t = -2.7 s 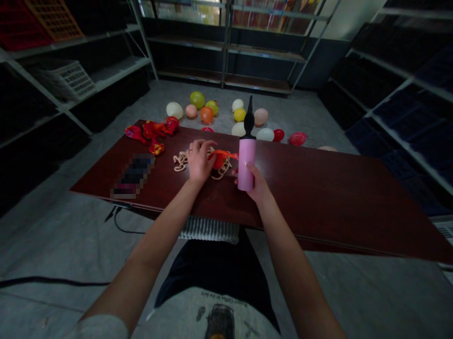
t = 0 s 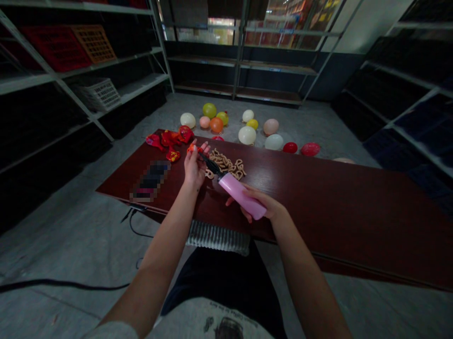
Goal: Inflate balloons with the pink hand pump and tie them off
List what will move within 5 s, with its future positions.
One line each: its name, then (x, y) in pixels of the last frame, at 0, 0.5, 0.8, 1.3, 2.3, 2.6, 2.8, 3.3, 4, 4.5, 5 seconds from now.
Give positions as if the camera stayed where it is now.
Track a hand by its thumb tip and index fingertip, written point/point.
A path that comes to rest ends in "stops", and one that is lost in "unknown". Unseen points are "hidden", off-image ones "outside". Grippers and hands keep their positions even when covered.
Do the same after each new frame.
pink hand pump with black nozzle: (232, 186) (234, 183) (234, 183) (233, 185) (226, 191) (236, 186) (239, 181) (245, 177) (238, 178) (245, 178) (250, 175)
orange balloon: (193, 148) (199, 147) (203, 149) (204, 150) (182, 154) (139, 136) (129, 132) (183, 141) (156, 146) (134, 132) (193, 140)
left hand: (196, 147)/(196, 139) (206, 145)/(205, 140) (210, 147)/(210, 141) (206, 147)/(218, 150) (186, 142)/(188, 161) (158, 120)/(169, 145) (151, 120)/(167, 142) (209, 140)/(215, 156) (176, 137)/(190, 155) (165, 125)/(172, 143) (219, 141)/(223, 158)
right hand: (243, 192)/(228, 183) (245, 189)/(231, 181) (246, 188)/(231, 183) (244, 189)/(230, 181) (232, 201)/(228, 187) (242, 200)/(241, 180) (245, 192)/(247, 176) (252, 189)/(255, 175) (245, 189)/(249, 175) (250, 188)/(254, 175) (252, 186)/(258, 175)

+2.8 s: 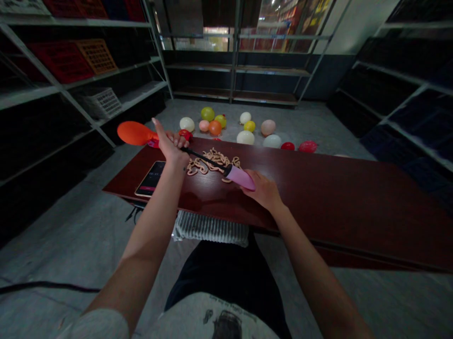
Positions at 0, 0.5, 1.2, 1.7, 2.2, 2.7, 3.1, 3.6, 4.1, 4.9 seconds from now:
pink hand pump with black nozzle: (236, 175) (242, 172) (236, 174) (241, 173) (246, 170) (235, 174) (237, 175) (249, 170) (238, 172) (243, 173)
orange balloon: (134, 133) (183, 140) (158, 145) (139, 133) (192, 138) (159, 145) (124, 131) (174, 120) (176, 140) (130, 123)
left hand: (153, 122)/(169, 141) (207, 139)/(212, 153) (177, 137)/(189, 153) (166, 126)/(173, 142) (216, 139)/(221, 154) (189, 143)/(191, 154) (160, 126)/(163, 143) (204, 124)/(212, 142) (204, 142)/(207, 155) (164, 116)/(173, 135)
right hand: (243, 187)/(244, 171) (249, 184)/(252, 171) (243, 184)/(246, 171) (248, 183)/(251, 171) (250, 181)/(254, 170) (242, 184)/(246, 172) (242, 185)/(246, 172) (250, 180)/(255, 170) (243, 182)/(248, 171) (245, 182)/(251, 171)

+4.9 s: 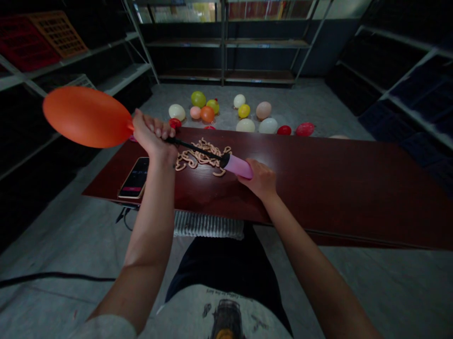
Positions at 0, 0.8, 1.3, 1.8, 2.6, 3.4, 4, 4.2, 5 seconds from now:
pink hand pump with black nozzle: (234, 165) (233, 163) (227, 168) (237, 162) (229, 164) (240, 162) (241, 159) (230, 164) (240, 160)
orange balloon: (87, 117) (158, 136) (107, 141) (97, 102) (134, 128) (72, 78) (168, 116) (139, 118) (32, 17)
left hand: (133, 105)/(148, 128) (193, 132)/(202, 148) (145, 128)/(154, 144) (147, 94)/(163, 120) (171, 122)/(187, 143) (135, 80)/(156, 111) (203, 115)/(213, 135) (182, 124)/(192, 142) (141, 58)/(161, 97)

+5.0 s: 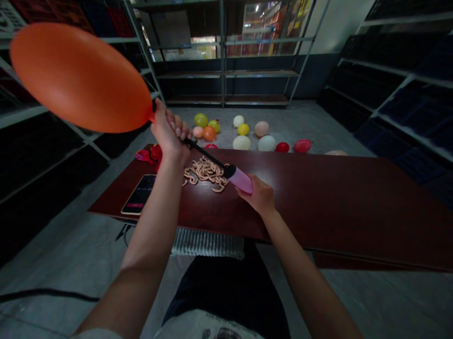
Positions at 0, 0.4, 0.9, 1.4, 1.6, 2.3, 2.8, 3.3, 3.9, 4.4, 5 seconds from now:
pink hand pump with black nozzle: (237, 177) (243, 172) (231, 179) (226, 184) (231, 181) (236, 176) (227, 183) (234, 180) (244, 172) (227, 183) (230, 182)
orange balloon: (81, 79) (185, 104) (153, 133) (79, 139) (80, 109) (166, 136) (124, 157) (93, 113) (177, 106) (135, 156) (80, 117)
left hand: (154, 98)/(168, 126) (216, 117)/(225, 137) (190, 134)/(198, 154) (134, 130)/(146, 150) (136, 113)/(151, 139) (204, 142)/(213, 158) (167, 148)/(172, 162) (138, 115)/(156, 142) (218, 125)/(225, 146) (176, 149)/(182, 165) (132, 115)/(147, 143)

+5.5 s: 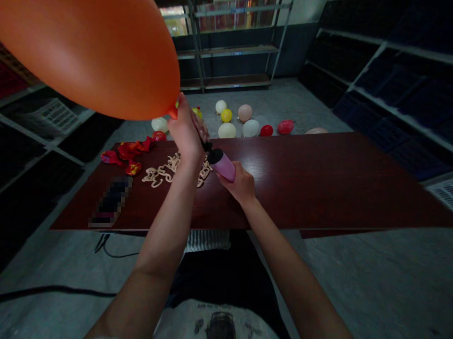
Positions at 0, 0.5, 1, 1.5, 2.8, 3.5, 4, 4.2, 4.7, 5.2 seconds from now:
pink hand pump with black nozzle: (222, 164) (207, 173) (201, 178) (216, 167) (200, 178) (228, 161) (208, 169) (204, 175) (205, 177) (224, 163)
orange balloon: (96, 49) (100, 147) outside (15, 56) outside (142, 58) (91, 123) (61, 148) outside (81, 31)
left hand: (177, 92)/(189, 123) (155, 138)/(163, 155) (88, 138)/(99, 160) (115, 70)/(135, 108) (78, 129)/(90, 156) (201, 105)/(205, 124) (160, 134)/(164, 151) (135, 143)/(140, 159) (65, 110)/(87, 141) (180, 91)/(190, 118)
right hand: (218, 174)/(229, 166) (211, 183)/(220, 171) (210, 186)/(217, 173) (217, 176)/(227, 166) (209, 187)/(214, 173) (226, 172)/(233, 163) (216, 179)/(221, 169) (215, 182)/(219, 172) (215, 183)/(218, 171) (224, 173)/(231, 165)

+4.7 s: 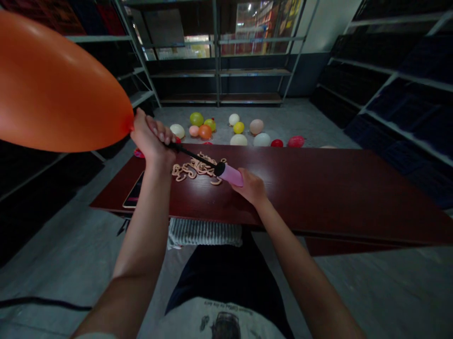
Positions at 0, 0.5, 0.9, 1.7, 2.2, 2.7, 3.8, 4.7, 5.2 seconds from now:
pink hand pump with black nozzle: (228, 173) (245, 163) (238, 166) (229, 174) (244, 164) (231, 169) (237, 168) (227, 172) (222, 173)
orange balloon: (57, 87) (169, 57) (156, 98) (64, 108) (168, 53) (147, 120) (95, 77) (144, 150) (55, 139)
left hand: (140, 108)/(150, 131) (220, 101)/(225, 121) (213, 122)/(217, 137) (136, 109)/(149, 133) (220, 103)/(225, 123) (200, 132)/(204, 146) (165, 94)/(181, 122) (185, 138)/(195, 155) (133, 127)/(148, 145)
right hand: (232, 182)/(236, 172) (241, 174)/(248, 168) (238, 176)/(244, 168) (231, 184)/(236, 173) (240, 176)/(247, 169) (234, 180)/(239, 171) (237, 179)/(243, 170) (234, 181)/(240, 174) (232, 182)/(237, 173)

